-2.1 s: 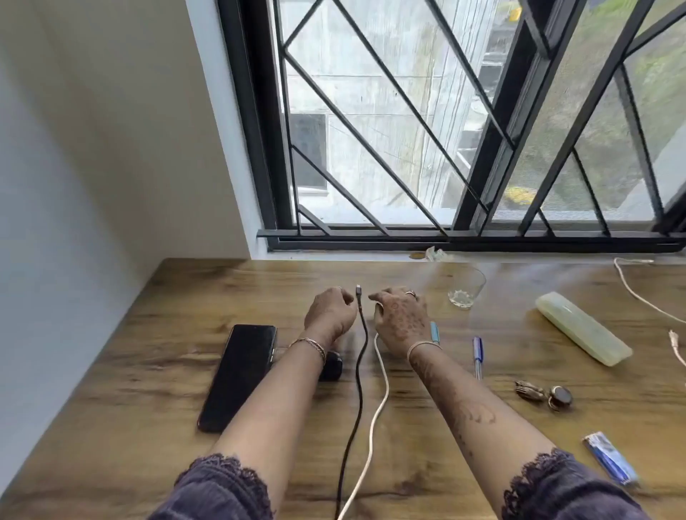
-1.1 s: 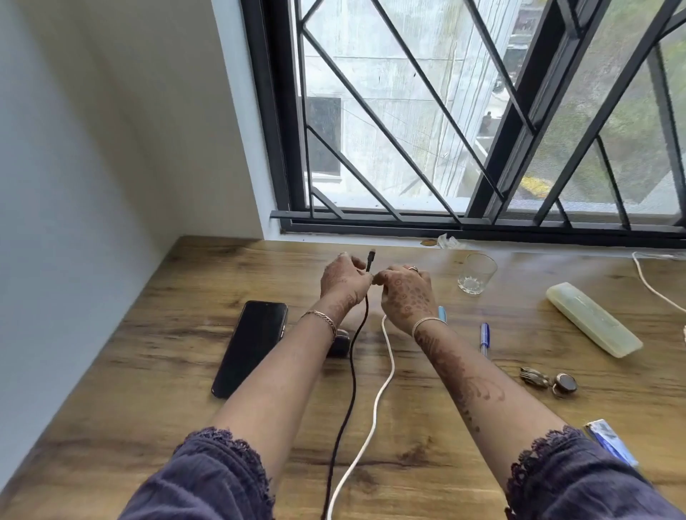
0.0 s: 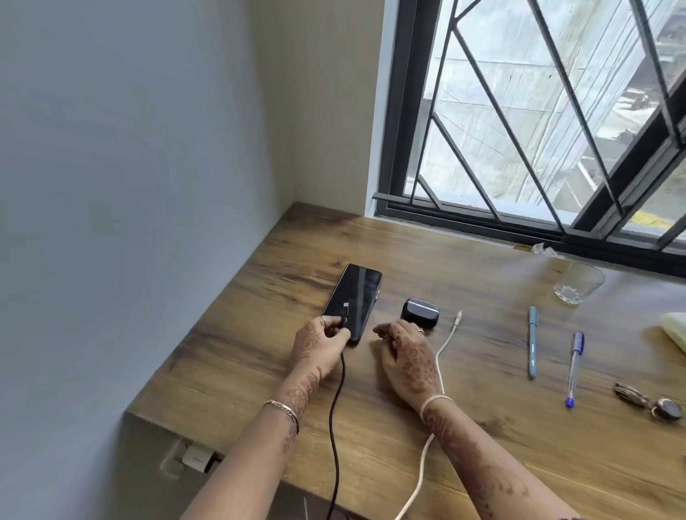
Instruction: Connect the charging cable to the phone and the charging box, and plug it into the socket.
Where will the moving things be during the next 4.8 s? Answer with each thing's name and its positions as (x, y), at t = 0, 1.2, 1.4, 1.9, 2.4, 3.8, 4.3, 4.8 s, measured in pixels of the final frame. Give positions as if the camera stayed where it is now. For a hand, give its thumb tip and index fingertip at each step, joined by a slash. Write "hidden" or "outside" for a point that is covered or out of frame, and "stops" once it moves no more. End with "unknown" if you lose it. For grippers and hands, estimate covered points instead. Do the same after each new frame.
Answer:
black charging cable: (331, 418) (300, 462) (301, 463) (304, 486) (305, 468) (314, 432) (315, 434) (314, 428)
left hand: (345, 327)/(340, 319) (331, 336)/(334, 331) (331, 338)/(334, 332) (332, 335)/(335, 328) (326, 332)/(329, 326) (344, 340)/(339, 345) (346, 340)/(341, 346) (346, 340)/(335, 349)
right hand: (387, 341)/(376, 332) (364, 335)/(363, 325) (366, 340)/(362, 322) (370, 333)/(366, 326) (372, 332)/(366, 320) (361, 317)/(360, 315) (362, 320)/(364, 316) (359, 321)/(368, 322)

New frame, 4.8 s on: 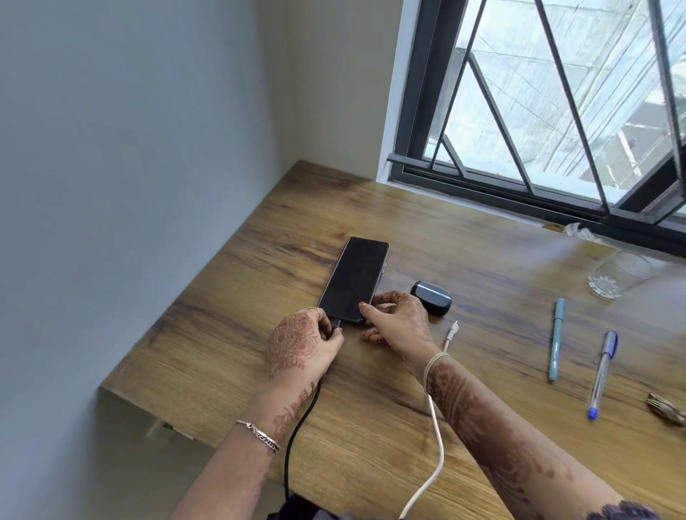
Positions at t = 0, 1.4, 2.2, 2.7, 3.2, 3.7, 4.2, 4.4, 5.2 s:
black charging cable: (299, 423) (337, 357) stops
white charging cable: (436, 426) (429, 430) (418, 414) (426, 404) (427, 403) (430, 408) (432, 412) (431, 417) (415, 494)
black earbud charging case: (431, 297) (429, 297) (450, 289) (459, 278) (457, 277) (450, 280) stops
left hand: (343, 324)/(330, 333) (458, 335)/(444, 327) (445, 312)/(443, 315) (451, 295)/(448, 297) (450, 296)/(448, 300) (448, 300)/(441, 305) (453, 302)/(440, 301) (452, 307)/(441, 304) (394, 335)/(401, 331)
right hand: (359, 303)/(370, 304) (443, 294)/(444, 286) (452, 303)/(455, 284) (463, 289)/(463, 275) (460, 289)/(463, 273) (454, 294)/(455, 273) (459, 288)/(462, 265) (459, 292)/(470, 259) (426, 327)/(432, 303)

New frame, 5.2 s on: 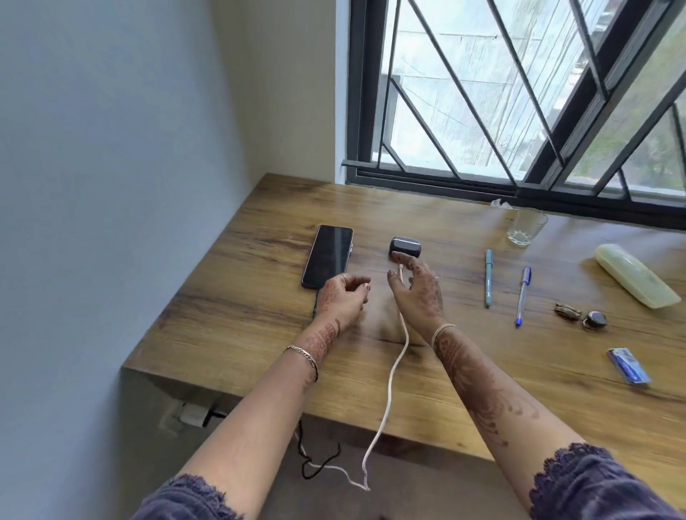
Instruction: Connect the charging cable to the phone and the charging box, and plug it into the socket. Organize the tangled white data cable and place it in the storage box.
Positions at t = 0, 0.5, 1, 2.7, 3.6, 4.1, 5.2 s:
left hand: (363, 287)/(368, 284) (232, 395)/(241, 391) (187, 449)/(194, 454) (189, 446)/(197, 439) (177, 416)/(193, 402) (268, 312)/(276, 304) (306, 268)/(309, 254)
right hand: (386, 276)/(389, 259) (238, 398)/(236, 385) (193, 439)/(206, 421) (208, 427)/(208, 416) (217, 436)/(239, 399) (310, 317)/(325, 296) (346, 276)/(348, 262)

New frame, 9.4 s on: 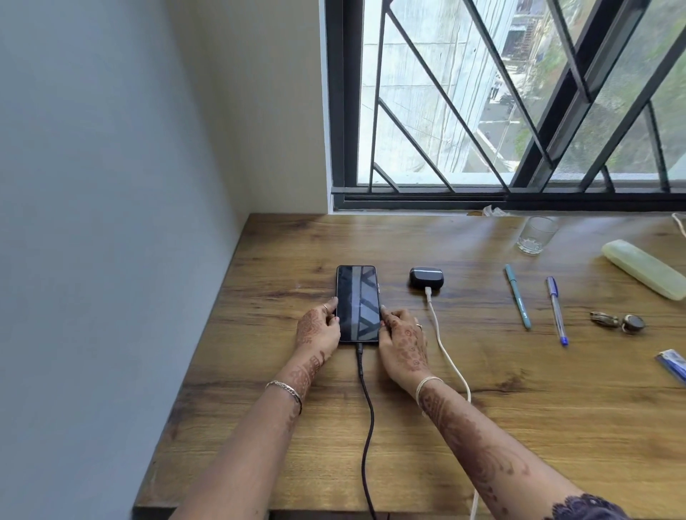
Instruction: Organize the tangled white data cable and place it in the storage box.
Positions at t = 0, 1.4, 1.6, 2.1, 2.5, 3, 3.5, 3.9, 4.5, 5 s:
black earbud charging case: (427, 278) (443, 278) (446, 276) (452, 271) (452, 270) (451, 271) (448, 272) (441, 281) (432, 295) (430, 292)
left hand: (337, 316)/(334, 296) (430, 287)/(426, 273) (434, 285)/(427, 271) (439, 281)/(433, 265) (440, 279)/(434, 264) (439, 280)/(434, 264) (439, 280)/(431, 266) (434, 288)/(429, 271) (421, 300)/(415, 286) (419, 301)/(413, 288)
right hand: (381, 322)/(375, 305) (456, 287)/(454, 269) (460, 284)/(459, 266) (467, 280)/(466, 261) (467, 280)/(466, 261) (465, 280)/(464, 261) (464, 280)/(463, 262) (455, 285)/(456, 272) (447, 296)/(448, 288) (447, 294)/(448, 288)

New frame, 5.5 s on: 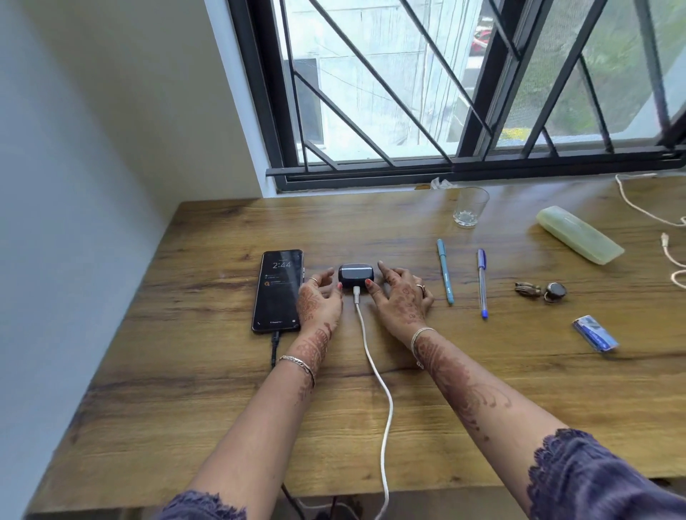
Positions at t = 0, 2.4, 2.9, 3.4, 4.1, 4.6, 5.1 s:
tangled white data cable: (635, 206) outside outside outside outside outside outside
left hand: (341, 284)/(335, 270) outside outside outside outside outside outside
right hand: (370, 279)/(380, 261) outside outside outside outside outside outside

